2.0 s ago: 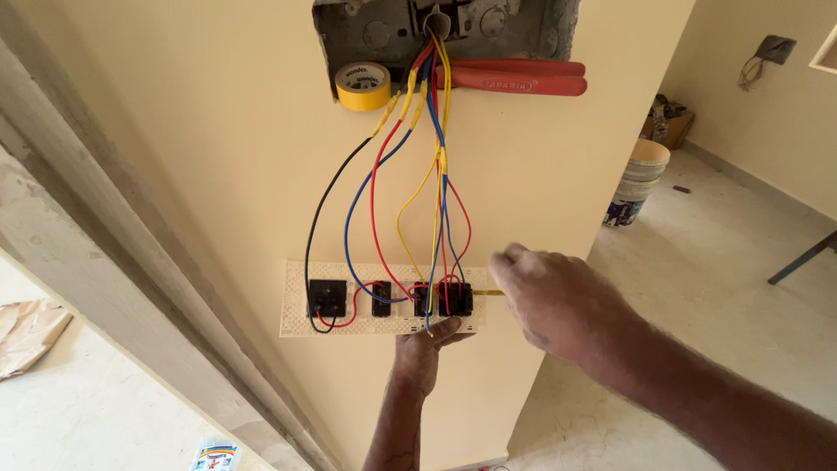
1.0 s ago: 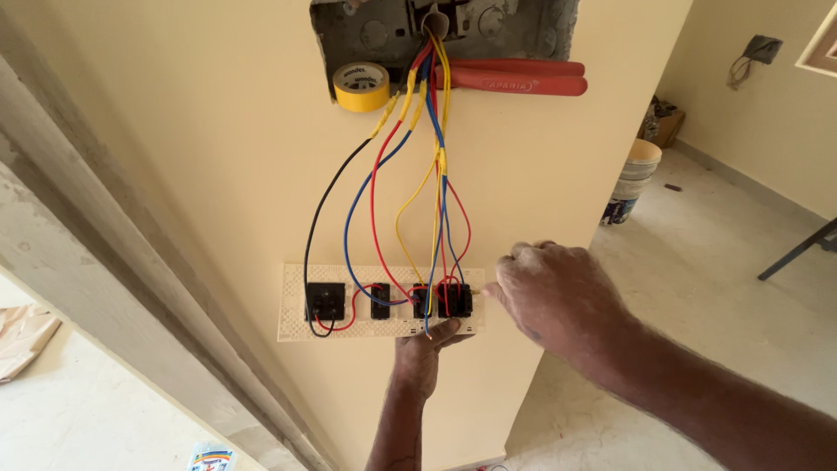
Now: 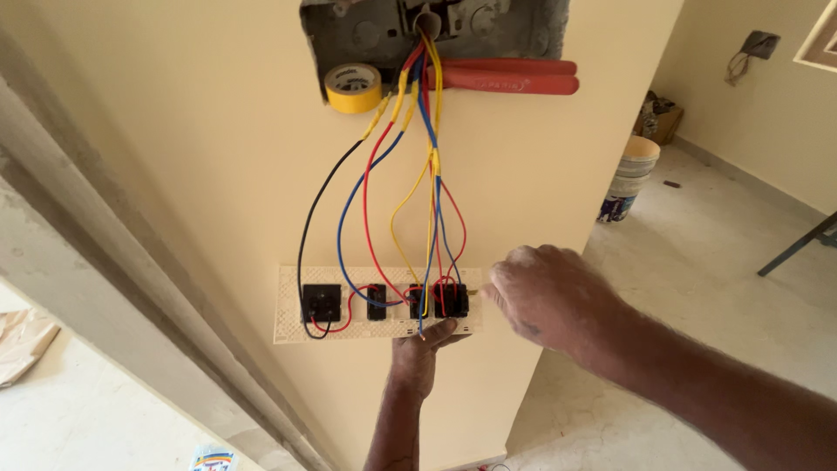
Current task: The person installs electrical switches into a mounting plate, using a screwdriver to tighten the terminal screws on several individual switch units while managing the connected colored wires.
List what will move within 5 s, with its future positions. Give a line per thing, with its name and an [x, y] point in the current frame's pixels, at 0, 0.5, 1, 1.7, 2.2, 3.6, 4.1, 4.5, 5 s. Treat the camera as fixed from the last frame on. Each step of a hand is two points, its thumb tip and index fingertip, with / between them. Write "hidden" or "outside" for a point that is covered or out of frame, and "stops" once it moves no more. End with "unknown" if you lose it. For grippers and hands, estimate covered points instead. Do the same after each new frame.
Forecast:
yellow screwdriver: [481, 292] [487, 289] [486, 293] [488, 291] [483, 294] [490, 294] [478, 294] [486, 274] [456, 294]
right hand: [493, 301]/[520, 293] [498, 295]/[514, 281] [491, 300]/[504, 281] [498, 301]/[513, 291] [511, 305]/[522, 289] [505, 306]/[535, 308] [513, 306]/[522, 298] [503, 295]/[524, 283] [411, 301]/[416, 317]

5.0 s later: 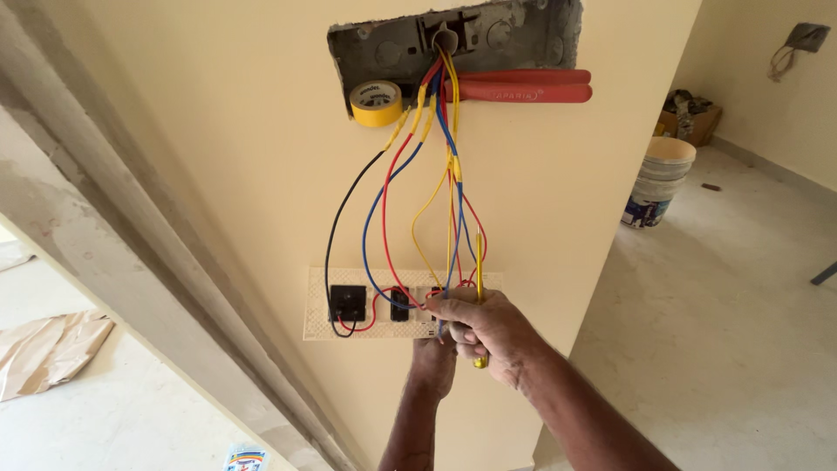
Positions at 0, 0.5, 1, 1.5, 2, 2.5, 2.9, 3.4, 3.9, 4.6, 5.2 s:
white switch mounting plate with black switches: [402, 305] [406, 327] [401, 330] [408, 328] [403, 330] [397, 327] [396, 325] [401, 321] [400, 315] stops
yellow screwdriver: [480, 296] [547, 280] [557, 298] [548, 310] [541, 305] [555, 318] [542, 304] [503, 300] stops
branched blue wire with yellow tape: [459, 203] [481, 207] [498, 198] [492, 199] [492, 197] [473, 205] stops
left hand: [459, 323]/[459, 310] [484, 320]/[474, 306] [478, 317]/[464, 293] [489, 316]/[481, 295] [484, 318]/[472, 294] [476, 326]/[463, 302] [473, 328]/[461, 304] [477, 328]/[470, 304] stops
right hand: [436, 302]/[441, 318] [508, 313]/[503, 312] [513, 301]/[518, 300] [510, 304]/[517, 298] [507, 311]/[513, 300] [555, 325]/[560, 311] [532, 310]/[546, 303] [509, 295]/[531, 289] [509, 299]/[536, 287] [511, 289]/[521, 286] [512, 293]/[512, 290]

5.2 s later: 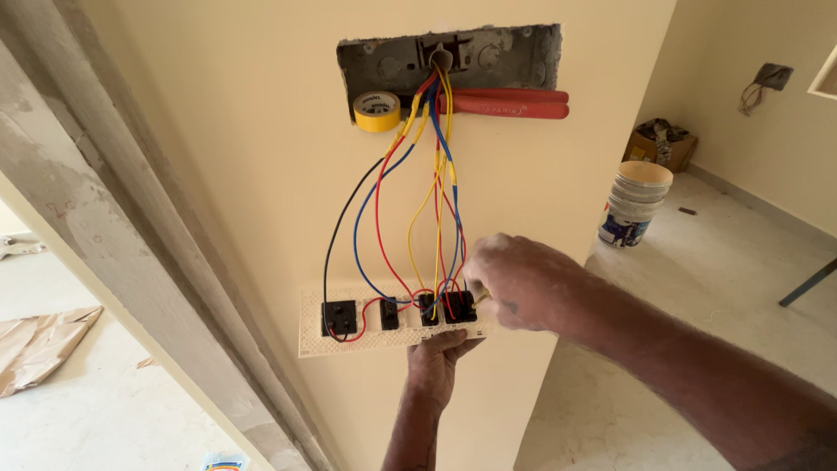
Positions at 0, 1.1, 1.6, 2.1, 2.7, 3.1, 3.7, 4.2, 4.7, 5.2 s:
white switch mounting plate with black switches: [391, 315] [392, 316] [391, 315] [391, 315] [395, 321] [413, 320] [435, 318] stops
yellow screwdriver: [483, 298] [481, 300] [490, 291] [506, 287] [484, 293] [503, 287] [513, 286] [519, 288] [521, 286] [530, 276]
branched blue wire with yellow tape: [456, 212] [456, 212] [456, 212] [456, 212] [458, 214] [467, 214] [467, 220] [468, 221] [470, 220] [480, 217]
left hand: [459, 330]/[460, 309] [458, 330]/[457, 311] [457, 331]/[457, 312] [460, 330]/[457, 309] [464, 334]/[465, 315] [464, 338]/[470, 342] [461, 339]/[455, 322] [453, 332]/[451, 323] [443, 325]/[449, 322] [478, 346]/[491, 357]
right hand: [492, 295]/[493, 292] [492, 290]/[509, 287] [498, 295]/[498, 284] [507, 305]/[513, 293] [454, 286]/[453, 298] [470, 285]/[465, 288] [477, 292]/[473, 302] [482, 298]/[480, 310] [482, 305]/[480, 310] [498, 304]/[501, 306]

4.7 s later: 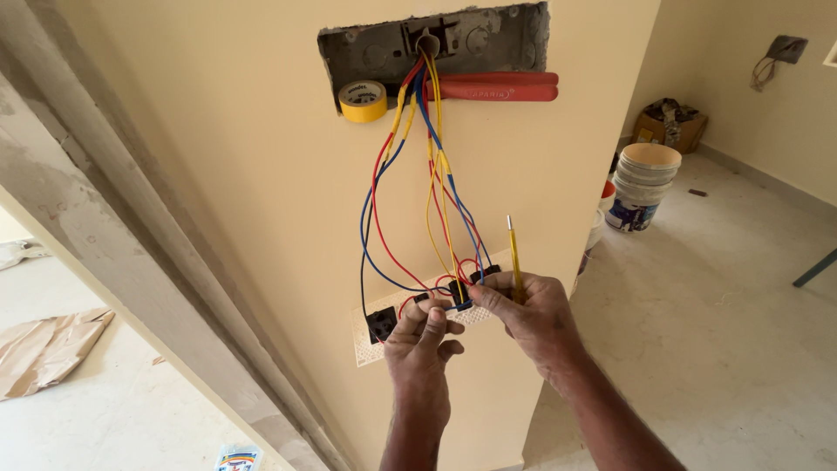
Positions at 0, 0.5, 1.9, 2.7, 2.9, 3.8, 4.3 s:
white switch mounting plate with black switches: [430, 305] [434, 307] [396, 335] [364, 326] stops
yellow screwdriver: [517, 270] [524, 259] [504, 283] [497, 275] [496, 274] [499, 279] [476, 266]
left hand: [440, 310]/[446, 307] [475, 331]/[491, 341] [453, 308]/[445, 292] [437, 289]/[425, 280] [435, 290]/[423, 280] [441, 293]/[420, 280] [447, 293]/[428, 279]
right hand: [477, 290]/[476, 294] [493, 288]/[496, 290] [478, 290]/[485, 281] [462, 290]/[462, 287] [460, 289]/[461, 287] [491, 294]/[506, 267] [478, 279]/[505, 272]

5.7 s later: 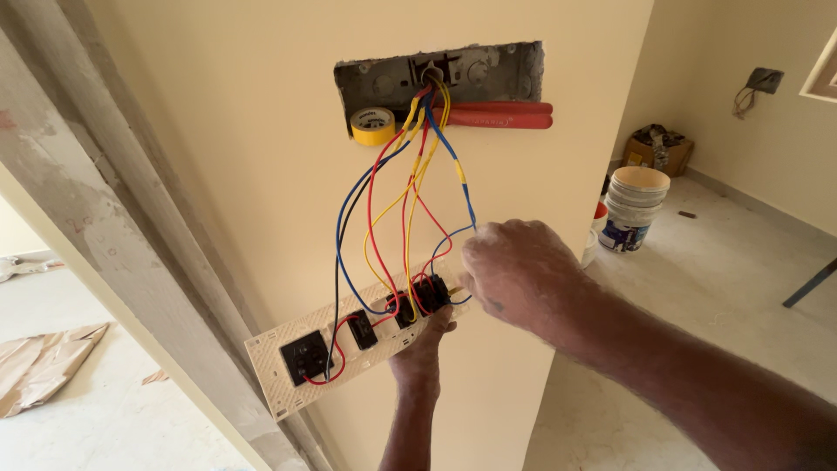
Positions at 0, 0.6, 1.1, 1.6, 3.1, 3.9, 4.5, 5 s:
white switch mounting plate with black switches: [362, 332] [363, 330] [365, 330] [363, 333] [361, 330] [356, 333] [388, 325] [399, 320]
yellow screwdriver: [459, 289] [462, 286] [465, 293] [478, 295] [481, 302] [473, 306] [490, 304] [478, 129]
left hand: [446, 309]/[430, 298] [445, 308]/[427, 295] [444, 307]/[430, 295] [445, 311]/[431, 299] [443, 311]/[430, 297] [439, 312]/[428, 304] [467, 327]/[456, 313] [474, 317]/[465, 316]
right hand: [470, 281]/[487, 269] [476, 284]/[495, 272] [475, 301]/[492, 277] [497, 299]/[502, 284] [496, 304]/[541, 325] [489, 318]/[511, 317] [491, 314]/[504, 300] [487, 146]/[499, 125]

